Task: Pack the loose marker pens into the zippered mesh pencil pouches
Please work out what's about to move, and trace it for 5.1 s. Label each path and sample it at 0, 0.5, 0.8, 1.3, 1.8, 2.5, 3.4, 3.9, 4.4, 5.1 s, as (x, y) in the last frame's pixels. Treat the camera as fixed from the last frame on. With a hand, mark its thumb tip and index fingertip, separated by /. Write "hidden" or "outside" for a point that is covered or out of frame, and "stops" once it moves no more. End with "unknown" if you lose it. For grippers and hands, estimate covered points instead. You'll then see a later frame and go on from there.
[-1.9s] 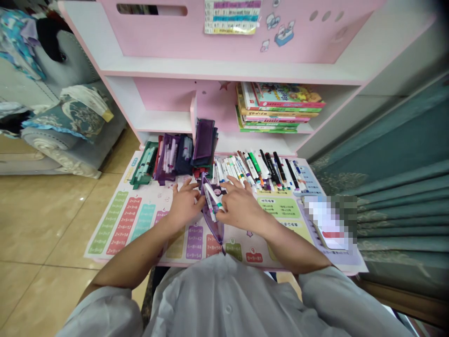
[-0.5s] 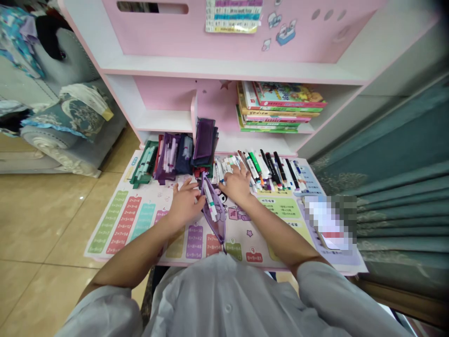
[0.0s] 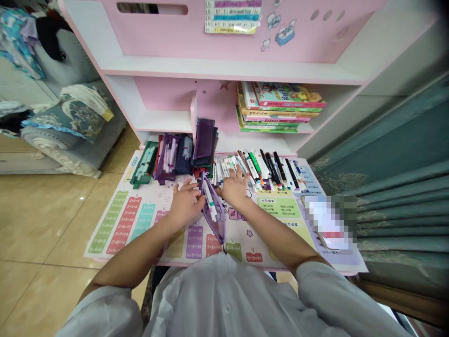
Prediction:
white marker with purple band: hidden (217, 175) (213, 186) (210, 194) (207, 191) hidden hidden hidden hidden hidden
white marker with blue band: hidden hidden hidden hidden hidden hidden (219, 173) (220, 174) (215, 187) (208, 195)
right hand: (218, 187)/(224, 182) (223, 184)/(225, 185) (224, 202)/(229, 207) (217, 207)/(217, 206) (207, 206)/(207, 203) (216, 184)/(221, 185) (218, 186)/(223, 183) (221, 184)/(224, 182) (224, 203)/(227, 207) (213, 207)/(213, 203)

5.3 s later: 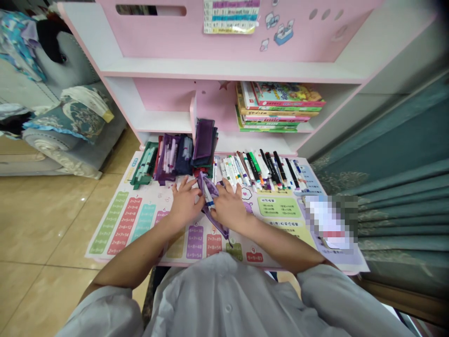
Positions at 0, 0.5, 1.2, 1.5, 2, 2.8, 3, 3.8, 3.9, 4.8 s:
white marker with dark tip: hidden hidden (219, 171) (220, 172) (214, 193) (210, 191) hidden hidden hidden hidden
right hand: (212, 208)/(213, 204) (221, 178)/(222, 177) (218, 183)/(220, 179) (221, 181)/(222, 183) (225, 210)/(229, 214) (213, 202)/(214, 201) (217, 181)/(219, 183) (218, 182)/(218, 179) (217, 183)/(219, 180) (221, 183)/(223, 187)

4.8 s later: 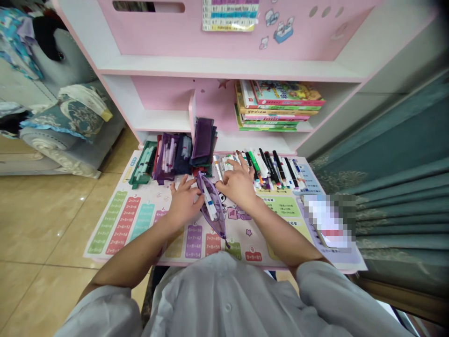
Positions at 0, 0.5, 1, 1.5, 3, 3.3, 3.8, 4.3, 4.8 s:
purple mesh pencil pouch: (213, 207) (211, 208) (210, 208) (212, 207) (211, 207) (210, 207) (210, 207) (197, 213) (196, 214)
slim white marker: (219, 173) (213, 198) (208, 196) (211, 203) hidden hidden hidden hidden hidden
white marker pen: hidden hidden hidden (222, 171) (211, 193) (208, 195) (207, 195) hidden hidden
left hand: (202, 196)/(201, 198) (201, 196)/(202, 198) (201, 196)/(201, 197) (201, 196)/(201, 198) (202, 196)/(200, 200) (202, 196)/(201, 199) (200, 197)/(201, 199) (195, 197)/(199, 199) (192, 195)/(197, 198)
right hand: (220, 182)/(222, 186) (219, 208)/(221, 210) (213, 204)/(211, 202) (221, 179)/(223, 180) (217, 207)/(219, 210) (212, 206)/(212, 204) (209, 200)/(211, 200) (222, 189)/(212, 181) (223, 198)/(220, 197)

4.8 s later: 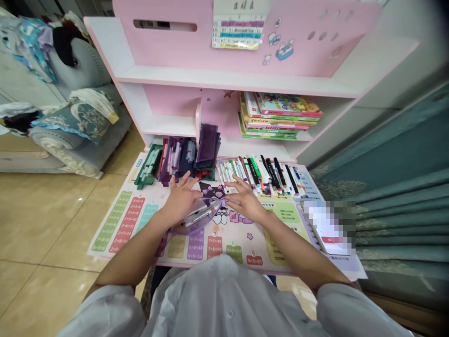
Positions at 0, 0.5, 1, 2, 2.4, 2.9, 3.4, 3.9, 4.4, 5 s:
purple mesh pencil pouch: (200, 215) (202, 196) (200, 193) (200, 193) (200, 193) (201, 193) (201, 194) stops
left hand: (197, 197)/(201, 199) (217, 200)/(212, 198) (224, 200)/(222, 202) (218, 199)/(216, 203) (217, 198)/(214, 202) (215, 198)/(213, 202) (214, 197)/(212, 200) (212, 196)/(211, 200) (210, 195)/(209, 198) (208, 194)/(207, 199)

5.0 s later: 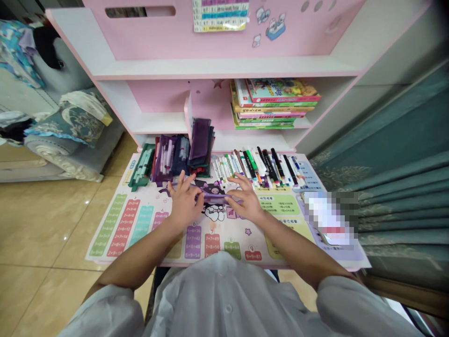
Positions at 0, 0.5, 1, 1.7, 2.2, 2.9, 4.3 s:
left hand: (201, 193)/(201, 197) (199, 192)/(199, 197) (198, 192)/(198, 197) (195, 191)/(195, 196) (194, 191)/(194, 196) (193, 191)/(193, 195) (187, 187)/(187, 192)

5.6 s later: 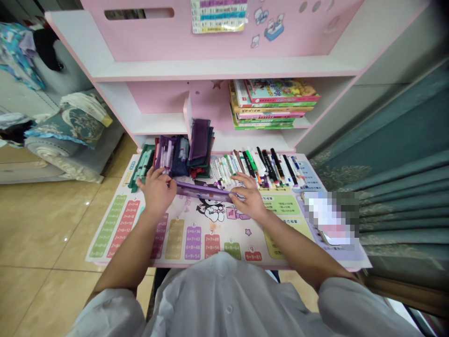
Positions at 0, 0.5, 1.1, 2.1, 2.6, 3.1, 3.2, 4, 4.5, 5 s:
purple mesh pencil pouch: (201, 191) (201, 191) (202, 190) (247, 207) (193, 172) (171, 158) (172, 158) (168, 156) stops
dark purple mesh pencil pouch: (200, 139) (200, 139) (200, 139) (200, 139) (200, 139) (200, 139) (200, 139) (200, 139) (201, 142) (215, 179)
left hand: (172, 180)/(173, 184) (168, 179)/(169, 183) (172, 177)/(169, 176) (186, 186)/(187, 190) unknown
right hand: (231, 194)/(230, 196) (231, 193)/(230, 196) (231, 193)/(229, 195) (232, 187)/(230, 184) (235, 187)/(231, 186) (233, 188)/(229, 188) (232, 189)/(228, 189) (231, 190)/(227, 190) (232, 189)/(229, 188) (240, 181)/(258, 163)

